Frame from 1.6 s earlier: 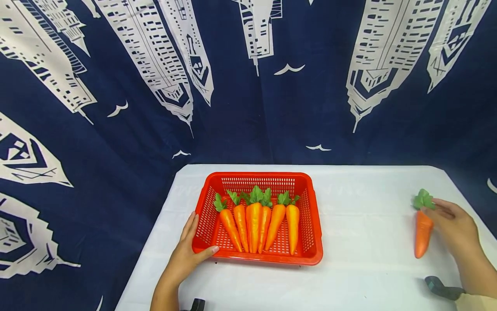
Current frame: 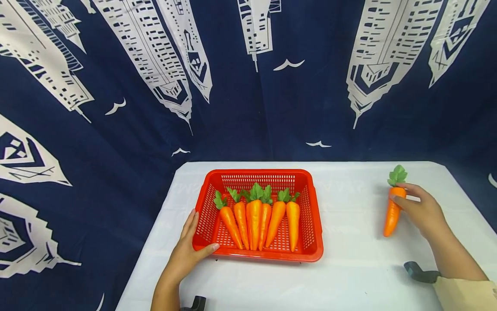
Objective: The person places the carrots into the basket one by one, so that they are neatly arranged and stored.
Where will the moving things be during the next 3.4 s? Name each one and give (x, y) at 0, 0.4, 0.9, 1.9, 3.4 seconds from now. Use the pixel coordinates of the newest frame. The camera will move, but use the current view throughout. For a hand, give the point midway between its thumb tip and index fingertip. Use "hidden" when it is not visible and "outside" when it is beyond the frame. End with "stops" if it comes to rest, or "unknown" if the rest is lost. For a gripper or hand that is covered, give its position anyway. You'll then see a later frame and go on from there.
orange toy carrot with green leaves: (394, 206) (372, 197) (347, 186) (296, 178) (272, 219)
right hand: (403, 189) (376, 180) (349, 170) (298, 164) (272, 211)

